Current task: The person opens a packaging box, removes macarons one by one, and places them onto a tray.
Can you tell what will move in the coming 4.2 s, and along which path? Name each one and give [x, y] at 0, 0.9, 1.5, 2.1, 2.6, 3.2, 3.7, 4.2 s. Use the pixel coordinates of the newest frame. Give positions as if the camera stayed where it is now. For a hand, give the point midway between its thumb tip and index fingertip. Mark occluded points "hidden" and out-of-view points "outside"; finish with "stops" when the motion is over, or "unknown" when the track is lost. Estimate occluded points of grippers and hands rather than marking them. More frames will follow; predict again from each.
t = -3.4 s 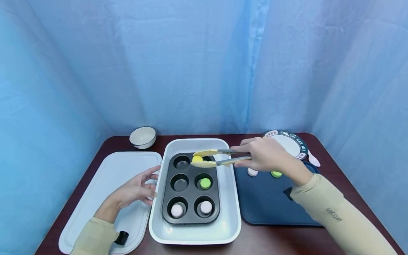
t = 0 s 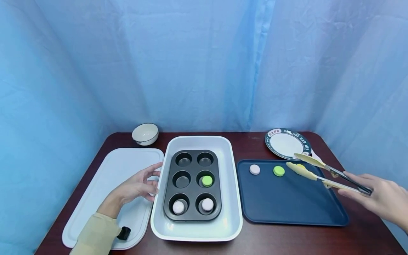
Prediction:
yellow-tipped metal tongs: [326, 175] [265, 163] [243, 170] [229, 172] [226, 172] [222, 174] [223, 174] [225, 170]
right hand: [344, 181] [281, 168] [258, 172] [243, 172] [239, 171] [235, 174] [236, 173] [240, 170]

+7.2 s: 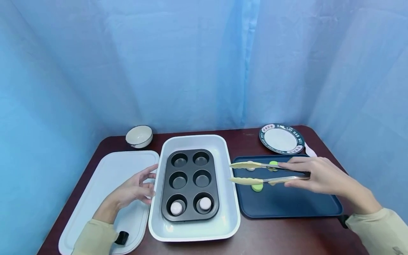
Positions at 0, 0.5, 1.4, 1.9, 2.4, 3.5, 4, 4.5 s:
yellow-tipped metal tongs: [268, 173] [236, 172] [196, 193] [195, 193] [194, 194] [194, 194] [211, 178] [256, 168]
pale pink macaron: [176, 208] [176, 208] [176, 208] [176, 208] [176, 206] [176, 204] [186, 187] [225, 170]
right hand: [285, 175] [254, 173] [212, 186] [209, 185] [207, 187] [207, 188] [229, 175] [273, 169]

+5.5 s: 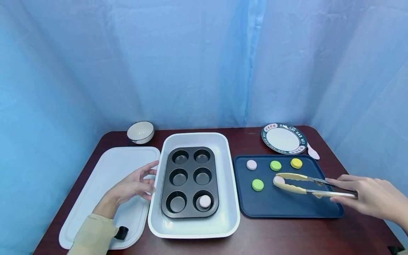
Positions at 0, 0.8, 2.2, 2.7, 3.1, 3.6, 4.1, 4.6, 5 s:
yellow-tipped metal tongs: [312, 186] [313, 189] [225, 190] [220, 191] [219, 191] [220, 191] [225, 186] [244, 176] [272, 170]
pale pink macaron: [205, 201] [205, 201] [205, 201] [204, 200] [204, 200] [203, 200] [203, 193] [214, 180] [238, 170]
right hand: [331, 190] [329, 194] [242, 184] [234, 187] [235, 187] [237, 187] [242, 183] [260, 175] [289, 174]

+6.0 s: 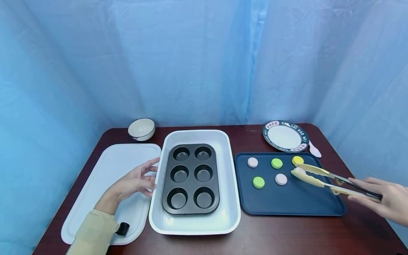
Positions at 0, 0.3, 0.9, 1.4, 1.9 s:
yellow-tipped metal tongs: [333, 183] [333, 184] [339, 173] [341, 166] [338, 172]
right hand: [349, 187] [350, 190] [358, 177] [356, 170] [351, 174]

